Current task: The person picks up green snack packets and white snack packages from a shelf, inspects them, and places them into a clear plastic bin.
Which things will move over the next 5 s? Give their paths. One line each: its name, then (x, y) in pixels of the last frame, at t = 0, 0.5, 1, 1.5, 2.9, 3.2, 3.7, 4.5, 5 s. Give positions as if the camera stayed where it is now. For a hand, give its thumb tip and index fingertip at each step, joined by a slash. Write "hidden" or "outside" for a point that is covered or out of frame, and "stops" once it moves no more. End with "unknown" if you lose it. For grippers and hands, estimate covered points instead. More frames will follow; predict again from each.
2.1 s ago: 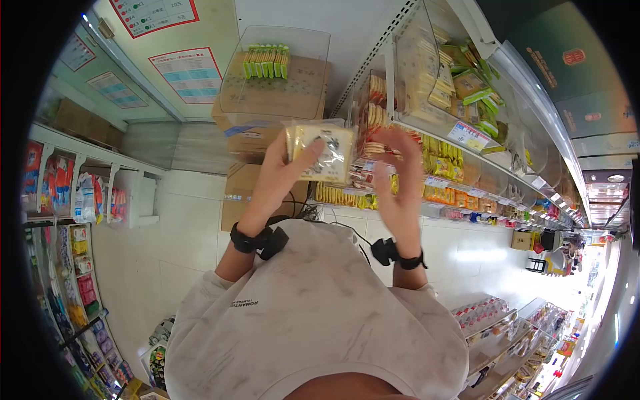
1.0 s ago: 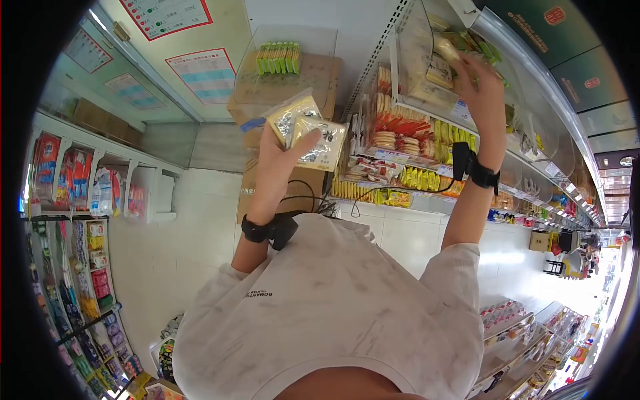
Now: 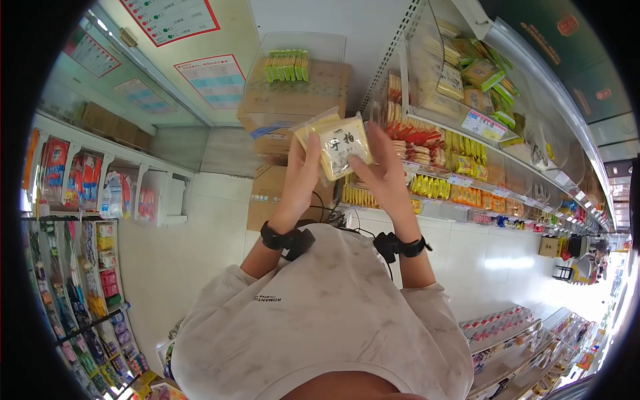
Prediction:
stack of white snack packages: (322, 138) (321, 114) (318, 129) (293, 76) (317, 64) (318, 62) (310, 57) (332, 67) (332, 67)
white snack package: (344, 146) (353, 118) (322, 130) (292, 75) hidden hidden hidden hidden hidden
left hand: (312, 134)/(321, 127) (294, 124)/(301, 116) (298, 123)/(296, 114) (266, 74)/(278, 76) (295, 97)/(292, 106) (294, 95)/(291, 105) (298, 96)/(293, 105) (298, 100)/(291, 105) (318, 84)/(315, 79)
right hand: (351, 158)/(368, 123) (358, 131)/(366, 116) (328, 134)/(327, 113) (294, 77)/(305, 65) (303, 56)/(307, 59) (304, 62)/(316, 62) (289, 62)/(307, 42) (512, 128)/(510, 115) (453, 66)/(446, 38)

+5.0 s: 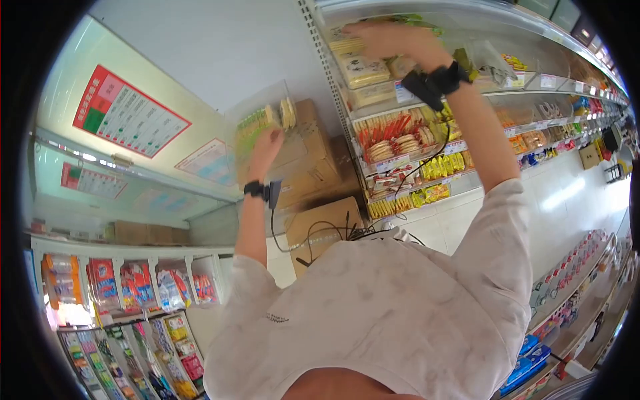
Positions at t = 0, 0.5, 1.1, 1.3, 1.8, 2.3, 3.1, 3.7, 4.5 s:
stack of white snack packages: (288, 113) (286, 108) (272, 110) (273, 110) (276, 111) stops
white snack package: (350, 48) (348, 45) (363, 55) (313, 162) (274, 97) (285, 110) stops
left hand: (282, 134)/(279, 130) (290, 128)/(294, 106) (278, 129)/(282, 112) (276, 127)/(282, 111) (279, 125)/(284, 110) (281, 125)/(286, 109) (290, 126)/(294, 120) (277, 119)/(273, 104) (269, 134)/(267, 120)
right hand: (363, 52)/(344, 33) (356, 56)/(337, 39) (369, 83)/(364, 25) (317, 204)/(307, 120) (275, 99)/(287, 95) (279, 103)/(284, 96) (322, 163)/(319, 160) (376, 171)/(373, 167) (361, 168)/(354, 163)

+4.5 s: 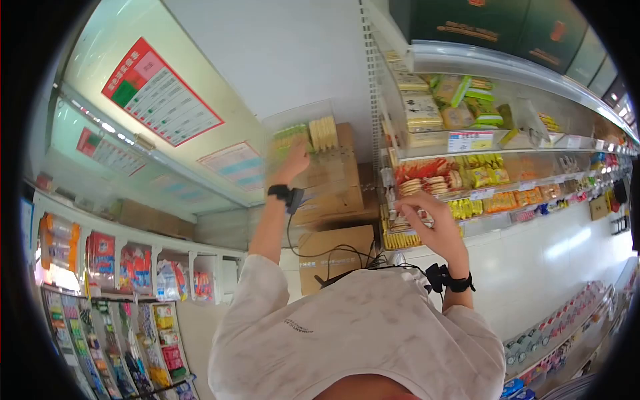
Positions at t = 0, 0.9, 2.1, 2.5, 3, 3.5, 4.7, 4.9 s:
green snack packet: (457, 116) (453, 85) (302, 130) (313, 132) (304, 128) (310, 140) hidden hidden
left hand: (306, 151)/(305, 137) (310, 183)/(311, 175) (285, 152)/(288, 151) (306, 158)/(308, 139) (302, 158)/(306, 141) (309, 154)/(309, 141) (324, 196)/(309, 181) (326, 198)/(310, 182)
right hand: (407, 209)/(401, 204) (456, 93)/(463, 73) (301, 129)/(304, 107) (302, 122)/(301, 109) (298, 121)/(297, 109) (297, 131)/(299, 120) (307, 152)/(310, 151) (311, 159)/(316, 159)

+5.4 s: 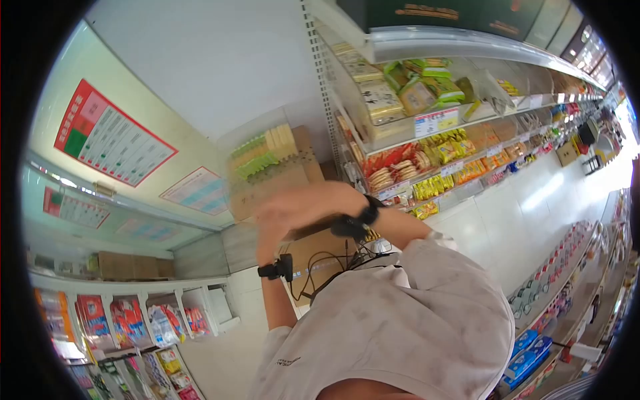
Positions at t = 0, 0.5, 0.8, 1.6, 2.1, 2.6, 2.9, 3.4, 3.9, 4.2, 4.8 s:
bunch of green snack packets: (417, 96) (417, 96) (420, 96) (417, 95) (325, 233) (329, 231) (326, 212) (315, 203) (320, 205) (322, 217) (344, 226)
green snack packet: hidden hidden hidden (417, 94) (338, 201) (346, 212) (385, 181) (384, 190) (385, 198) (380, 200) (347, 224)
left hand: (292, 217)/(280, 206) (297, 213)/(277, 198) (296, 213)/(277, 191) (318, 222)/(321, 209) (319, 226)/(328, 198) (352, 242)/(336, 200) (336, 224)/(316, 191) (310, 210)/(301, 195) (319, 217)/(305, 200) (328, 222)/(321, 202) (312, 211)/(330, 191)
right hand: (271, 228)/(263, 222) (438, 87)/(447, 75) (420, 98)/(439, 80) (434, 106)/(437, 85) (361, 236)/(340, 224) (355, 229)/(348, 193) (380, 205)/(394, 156) (377, 204)/(388, 170) (383, 198)/(393, 178) (389, 194)/(389, 183) (356, 216)/(359, 195)

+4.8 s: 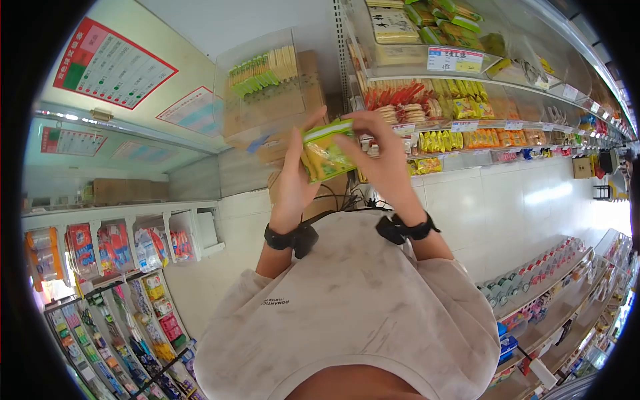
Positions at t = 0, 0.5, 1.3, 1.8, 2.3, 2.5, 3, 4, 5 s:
bunch of green snack packets: (326, 152) (296, 147) (278, 139) (264, 139) (286, 138) (302, 140) (305, 147) (287, 161) (292, 146)
green snack packet: hidden hidden (423, 40) (266, 156) (293, 141) (301, 145) (309, 150) hidden hidden
left hand: (292, 128)/(319, 111) (290, 140)/(299, 114) (243, 139)/(270, 109) (223, 156)/(259, 112) (251, 136)/(281, 111) (261, 132)/(300, 115) (283, 138)/(309, 115) (275, 149)/(286, 132) (282, 132)/(295, 121)
right hand: (340, 141)/(348, 118) (439, 65)/(442, 46) (425, 59)/(417, 17) (285, 175)/(269, 136) (296, 163)/(284, 131) (310, 170)/(288, 137) (319, 184)/(289, 139) outside (433, 13)/outside

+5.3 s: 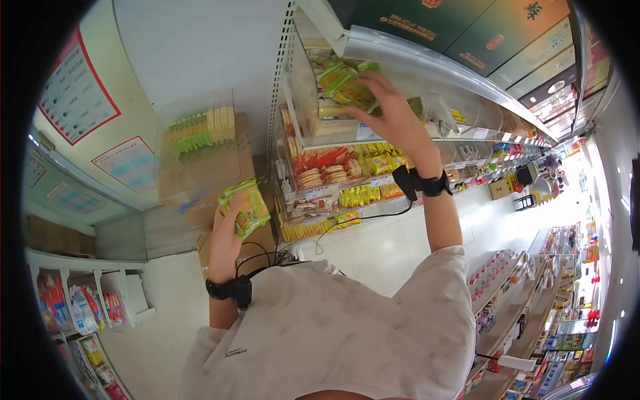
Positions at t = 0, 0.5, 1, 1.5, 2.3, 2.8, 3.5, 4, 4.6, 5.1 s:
bunch of green snack packets: (244, 208) (241, 204) (220, 206) (233, 206) (213, 206) (206, 211) (233, 202) (212, 208) (183, 157) (187, 157)
green snack packet: (352, 88) (343, 95) (340, 124) (237, 203) hidden hidden hidden hidden hidden hidden
green snack packet: hidden hidden hidden hidden (343, 77) (337, 115) (244, 192) hidden hidden hidden
left hand: (236, 196)/(243, 187) (232, 201)/(234, 185) (193, 206)/(212, 183) (229, 211)/(224, 174) (190, 210)/(202, 191) (196, 211)/(193, 187) (220, 201)/(222, 186) (204, 197)/(205, 185) (162, 179)/(169, 173) (179, 153)/(180, 162)
right hand: (353, 110)/(360, 77) (363, 109)/(371, 88) (350, 149)/(359, 126) (260, 202)/(261, 192) (335, 94)/(352, 69) (330, 146)/(352, 109) (250, 196)/(240, 183) (218, 228)/(224, 178) (179, 175)/(197, 157) (184, 168)/(197, 158)

